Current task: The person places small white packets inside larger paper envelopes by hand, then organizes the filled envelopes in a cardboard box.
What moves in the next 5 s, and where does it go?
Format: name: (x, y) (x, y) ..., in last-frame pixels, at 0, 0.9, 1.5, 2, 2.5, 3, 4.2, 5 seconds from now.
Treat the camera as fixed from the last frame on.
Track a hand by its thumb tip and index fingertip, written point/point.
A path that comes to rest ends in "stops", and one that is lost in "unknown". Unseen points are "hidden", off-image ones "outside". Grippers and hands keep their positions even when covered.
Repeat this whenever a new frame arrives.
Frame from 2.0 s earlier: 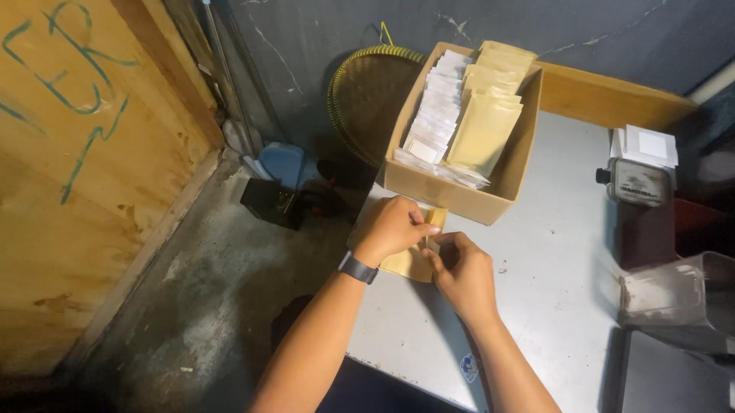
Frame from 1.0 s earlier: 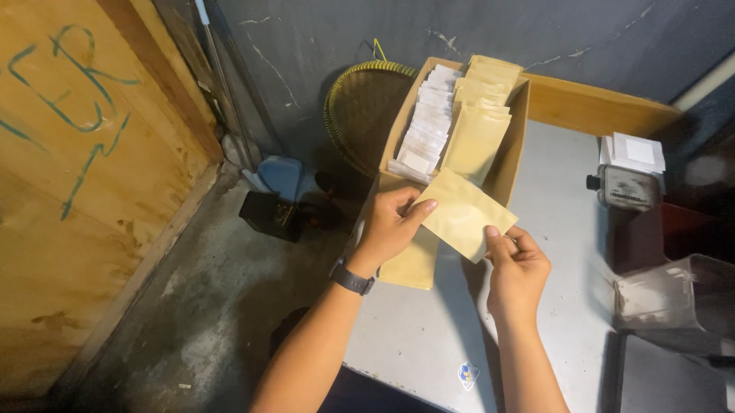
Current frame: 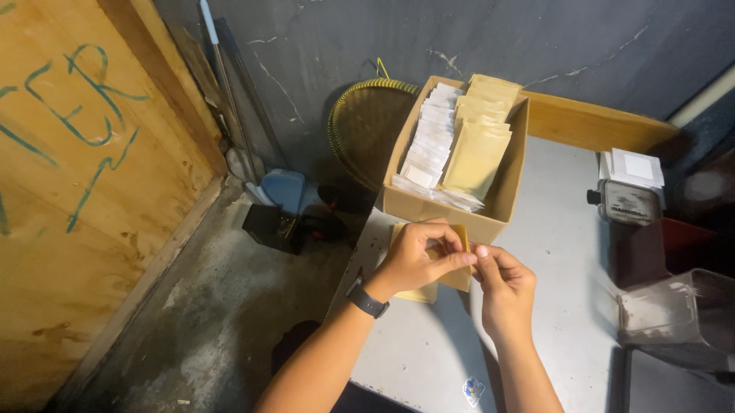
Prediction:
tan paper envelope: (448, 252) (450, 246) (454, 236) (461, 230) (435, 231) (420, 228) (391, 137) (349, 101)
left hand: (475, 258)/(459, 258) (459, 248)/(450, 254) (462, 246)/(452, 255) (442, 236)/(457, 218) (432, 223)/(444, 186) (426, 221)/(442, 184) (381, 117)/(401, 86) (332, 83)/(344, 59)
right hand: (481, 249)/(468, 250) (469, 257)/(471, 247) (488, 264)/(485, 256) (492, 264)/(474, 263) (445, 274)/(455, 278) (421, 295)/(427, 251) (469, 273)/(444, 263) (505, 221)/(508, 218)

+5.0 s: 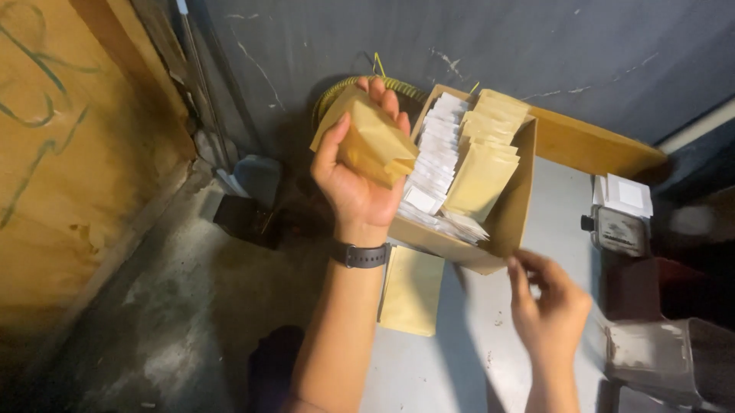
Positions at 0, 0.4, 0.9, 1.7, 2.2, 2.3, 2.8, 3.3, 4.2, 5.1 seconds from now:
tan paper envelope: (365, 138) (380, 134) (379, 139) (414, 153) (453, 164) (457, 164) (478, 181) (448, 172) (466, 172) (476, 173)
small white packet: hidden hidden (462, 219) (522, 208) (533, 196) (538, 195) (563, 190) (523, 184) (542, 182) (479, 206)
left hand: (348, 119)/(360, 86) (365, 114)/(378, 89) (363, 116)/(376, 94) (402, 135)/(414, 111) (443, 151)/(447, 114) (449, 152)/(470, 124) (464, 168)/(480, 143) (460, 172)/(476, 146) (476, 170)/(496, 142) (468, 143)/(505, 154)
right hand: (514, 262)/(516, 258) (485, 224)/(473, 221) (476, 225)/(482, 222) (551, 210)/(540, 197) (527, 216)/(542, 188) (522, 213)/(546, 187) (547, 203)/(560, 194) (507, 201)/(519, 190) (515, 199)/(526, 186) (492, 220)/(477, 209)

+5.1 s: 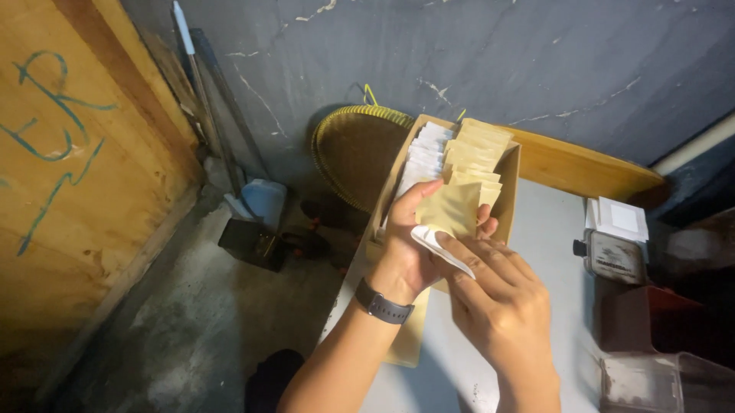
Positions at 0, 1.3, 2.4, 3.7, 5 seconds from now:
tan paper envelope: (448, 211) (477, 204) (501, 205) (514, 236) (545, 220)
small white packet: (442, 248) (520, 239) (520, 241) hidden hidden
left hand: (439, 181)/(475, 192) (478, 189)/(494, 233) (498, 232)/(490, 244) (540, 280)/(534, 287) (524, 251)/(460, 243)
right hand: (455, 263)/(440, 251) (523, 238)/(538, 247) (538, 257)/(526, 250) (586, 282)/(574, 304) (524, 263)/(526, 268)

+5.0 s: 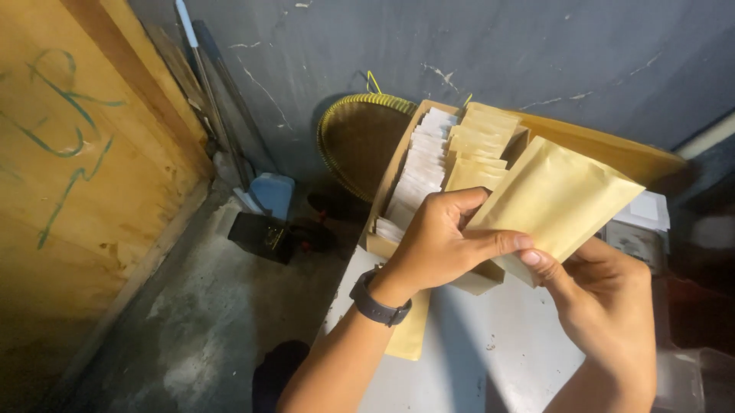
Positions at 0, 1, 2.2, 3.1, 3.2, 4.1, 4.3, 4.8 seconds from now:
tan paper envelope: (551, 206) (553, 190) (548, 218) (555, 185) (563, 184) (547, 215) (533, 215) (495, 219)
left hand: (525, 239)/(457, 232) (514, 242)/(446, 235) (523, 244)/(444, 239) (522, 233)/(473, 240) (531, 238)/(468, 247) (528, 245)/(448, 241) (518, 227)/(444, 232) (491, 196)/(455, 226)
right hand: (529, 252)/(532, 258) (544, 242)/(534, 238) (549, 236)/(534, 271) (518, 234)/(521, 252) (528, 231)/(535, 261) (557, 223)/(549, 265) (544, 226)/(534, 245) (497, 243)/(506, 263)

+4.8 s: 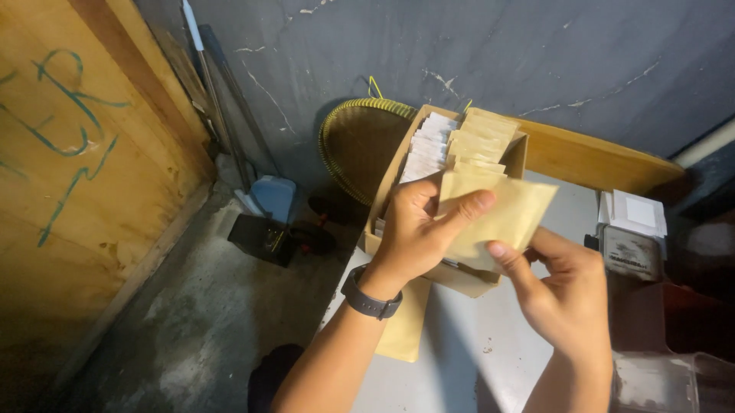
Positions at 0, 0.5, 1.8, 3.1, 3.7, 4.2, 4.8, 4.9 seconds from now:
tan paper envelope: (491, 220) (491, 221) (492, 184) (490, 220) (495, 195) (471, 207) (441, 214) (436, 213)
left hand: (488, 197)/(453, 226) (486, 197)/(443, 225) (481, 221)/(441, 222) (494, 236)/(425, 225) (492, 222)/(418, 223) (468, 221)/(428, 235) (433, 175)/(414, 207) (422, 171)/(421, 195)
right hand: (494, 244)/(503, 265) (469, 257)/(477, 238) (491, 236)/(501, 215) (530, 219)/(517, 234) (501, 243)/(496, 261) (447, 256)/(440, 277) (436, 247)/(470, 282) (434, 247)/(476, 281)

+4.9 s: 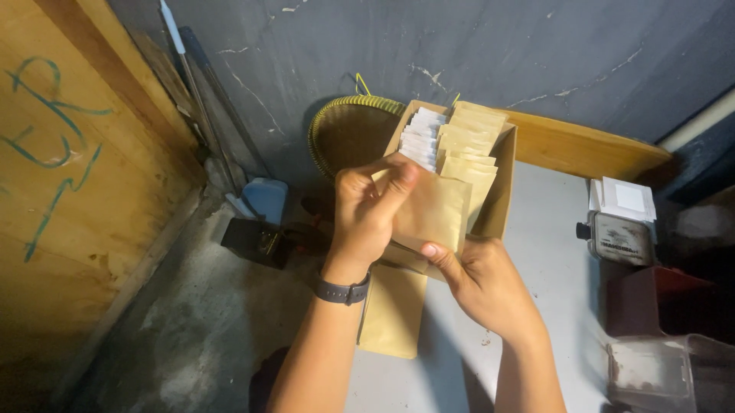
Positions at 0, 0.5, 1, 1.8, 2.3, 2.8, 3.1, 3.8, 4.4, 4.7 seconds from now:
tan paper envelope: (425, 211) (500, 191) (477, 191) (441, 215) (441, 206) (441, 199) (408, 206) hidden hidden hidden
tan paper envelope: (392, 311) (392, 311) (392, 311) (392, 311) (392, 311) (392, 311) (392, 311) (391, 323) (415, 301) (449, 298)
left hand: (412, 168)/(412, 192) (469, 211)/(402, 225) (481, 251)/(409, 239) (429, 189)/(425, 184) (418, 185)/(417, 182) (417, 181)/(417, 181) (417, 181)/(416, 181) (453, 212)/(450, 215) (476, 244)/(466, 239) (504, 316)/(487, 286)
right hand: (427, 244)/(470, 275) (493, 239)/(501, 274) (496, 233)/(489, 262) (472, 220)/(475, 215) (483, 206)/(491, 196) (482, 188)/(483, 197) (433, 262)/(422, 266) (394, 361)/(404, 356) (446, 324)/(438, 324) (481, 314)/(472, 317)

